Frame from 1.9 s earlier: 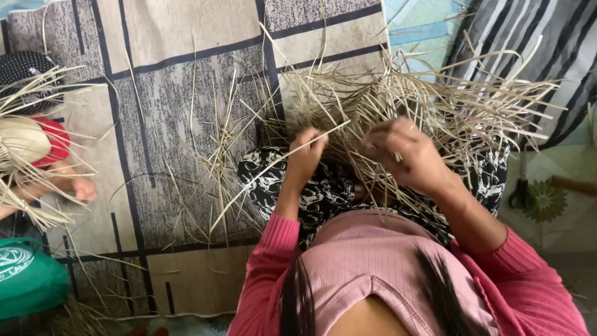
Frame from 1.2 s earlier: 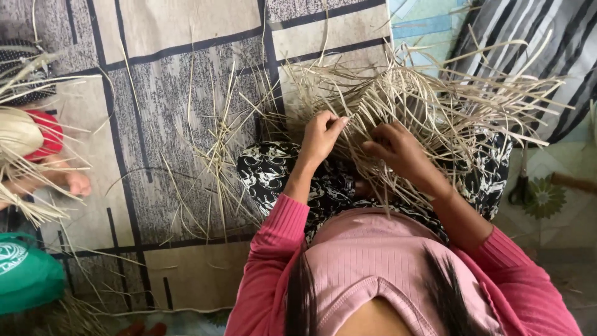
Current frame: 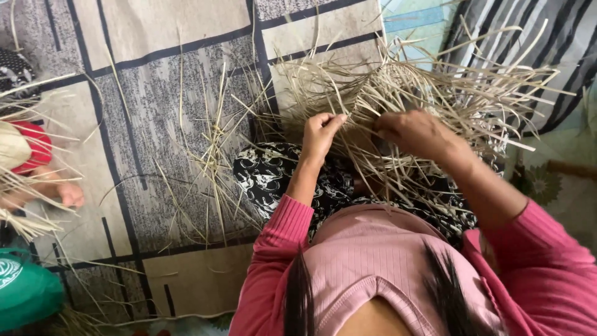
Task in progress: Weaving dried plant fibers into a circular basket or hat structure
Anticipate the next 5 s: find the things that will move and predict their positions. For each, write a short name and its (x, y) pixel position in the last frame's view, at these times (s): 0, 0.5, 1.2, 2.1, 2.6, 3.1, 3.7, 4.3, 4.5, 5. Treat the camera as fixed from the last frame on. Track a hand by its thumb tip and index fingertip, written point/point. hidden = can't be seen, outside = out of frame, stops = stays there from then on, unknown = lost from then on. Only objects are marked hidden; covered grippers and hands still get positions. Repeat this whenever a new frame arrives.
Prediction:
left hand: (348, 118)/(344, 124) (355, 113)/(351, 123) (341, 121)/(340, 117) (337, 120)/(327, 111) (348, 117)/(344, 119) (351, 111)/(346, 124) (354, 113)/(349, 122) (354, 109)/(340, 123) (359, 108)/(343, 124) (345, 108)/(344, 120)
right hand: (382, 128)/(381, 130) (359, 112)/(362, 111) (373, 127)/(376, 122) (336, 118)/(339, 111) (361, 112)/(356, 114) (348, 80)/(344, 72) (391, 118)/(397, 112) (354, 161)/(370, 135) (370, 151)/(374, 141) (362, 120)/(363, 122)

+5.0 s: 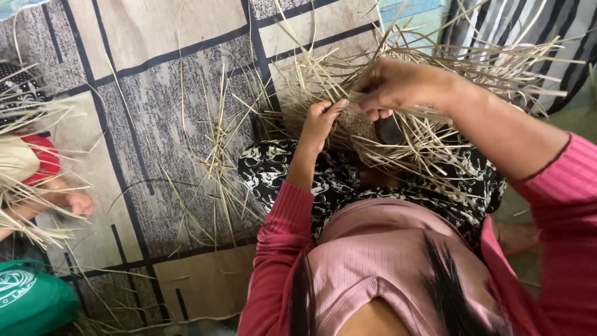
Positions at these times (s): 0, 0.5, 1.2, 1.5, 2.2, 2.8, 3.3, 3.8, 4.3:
partly woven straw basket on a dark round mold: (390, 114) (386, 116) (389, 114) (386, 108) (385, 106) (389, 103) (385, 104) (382, 105) (387, 115)
left hand: (343, 102)/(342, 114) (342, 121)/(341, 120) (340, 120)/(341, 118) (340, 112)/(341, 119) (336, 124)/(337, 119) (332, 125)/(336, 120) (328, 126)/(332, 126) (328, 120)/(334, 121) (325, 122)/(328, 120)
right hand: (358, 113)/(360, 115) (364, 108)/(362, 105) (377, 117)/(367, 112) (422, 164)/(411, 159) (352, 126)/(345, 121) (375, 133)/(360, 128) (345, 138)/(335, 127) (347, 138)/(339, 133) (321, 121)/(335, 108)

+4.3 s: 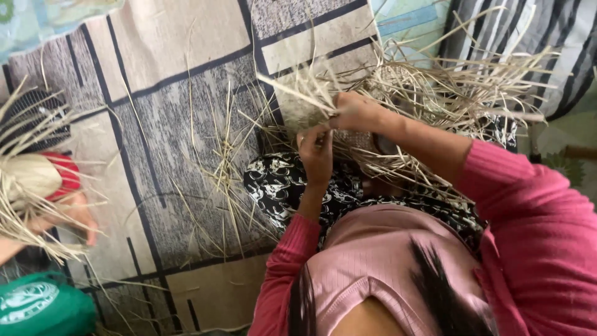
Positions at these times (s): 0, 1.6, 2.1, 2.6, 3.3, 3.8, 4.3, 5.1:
partly woven straw basket on a dark round mold: (390, 121) (391, 124) (393, 125) (394, 127) (402, 116) (399, 120) (399, 117) (391, 118)
left hand: (330, 129)/(332, 127) (338, 126)/(339, 128) (341, 130)/(340, 130) (343, 132)/(344, 133) (348, 133)/(348, 131) (346, 131)/(348, 131) (345, 133)/(345, 133) (335, 137)/(337, 135)
right hand: (326, 129)/(340, 117) (340, 128)/(342, 130) (380, 156)/(381, 150) (380, 108)/(358, 71) (350, 141)/(356, 136) (416, 146)/(418, 146) unknown

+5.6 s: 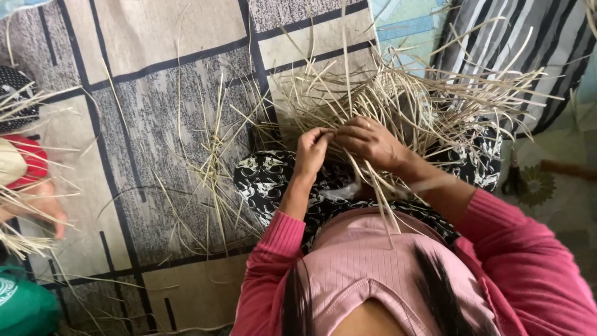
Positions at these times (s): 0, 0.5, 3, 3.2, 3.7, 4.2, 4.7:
partly woven straw basket on a dark round mold: (387, 117) (390, 122) (408, 127) (408, 126) (392, 130) (393, 123) (393, 123)
left hand: (334, 134)/(339, 135) (343, 136)/(337, 139) (348, 121)/(348, 126) (345, 123)/(347, 125) (344, 121)/(345, 115) (349, 115)/(350, 124) (349, 121)/(350, 129)
right hand: (340, 145)/(336, 140) (335, 126)/(336, 119) (347, 138)/(356, 130) (332, 114)/(348, 117) (348, 115)/(350, 115) (353, 129)/(352, 128) (335, 108)/(340, 106)

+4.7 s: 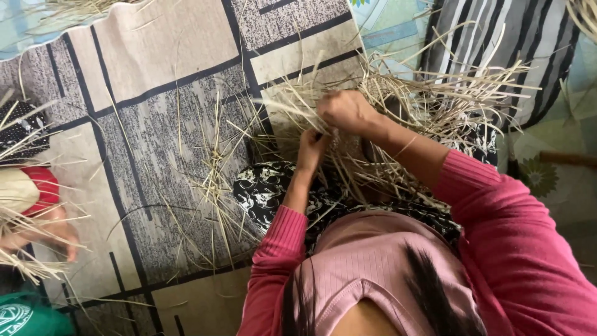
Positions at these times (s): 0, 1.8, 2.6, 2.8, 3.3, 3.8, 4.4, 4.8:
left hand: (334, 127)/(335, 134) (339, 128)/(336, 132) (337, 126)/(339, 132) (333, 126)/(336, 133) (332, 127)/(324, 126) (335, 118)/(334, 123) (334, 129)/(323, 124) (329, 126)/(322, 124)
right hand: (321, 115)/(326, 113) (326, 103)/(337, 106) (335, 117)/(337, 110) (330, 114)/(334, 109) (366, 166)/(352, 163) (393, 187)/(360, 125) (374, 105)/(371, 106) (378, 81)/(387, 94)

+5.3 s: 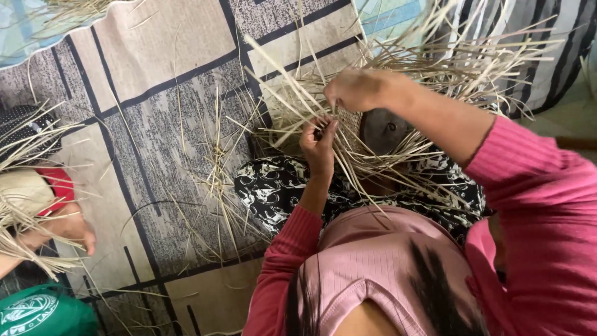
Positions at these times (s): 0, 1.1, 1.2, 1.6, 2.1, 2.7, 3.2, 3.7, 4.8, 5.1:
partly woven straw basket on a dark round mold: (381, 121) (381, 118) (377, 118) (377, 105) (382, 107) (379, 121) (376, 123) (378, 123) (382, 112) (375, 116)
left hand: (336, 122)/(328, 118) (310, 115)/(306, 100) (305, 123)/(299, 109) (326, 131)/(327, 124) (330, 130)/(331, 128) (333, 127)/(331, 121) (330, 124)/(330, 125) (330, 122)/(330, 127) (317, 155)/(317, 148) (322, 128)/(310, 121)
right hand: (348, 102)/(340, 110) (281, 117)/(276, 103) (309, 114)/(324, 106) (333, 139)/(344, 140) (331, 142)/(348, 132) (343, 118)/(342, 114) (347, 121)/(334, 112) (349, 121)/(338, 111) (377, 191)/(371, 182) (374, 194)/(367, 186)

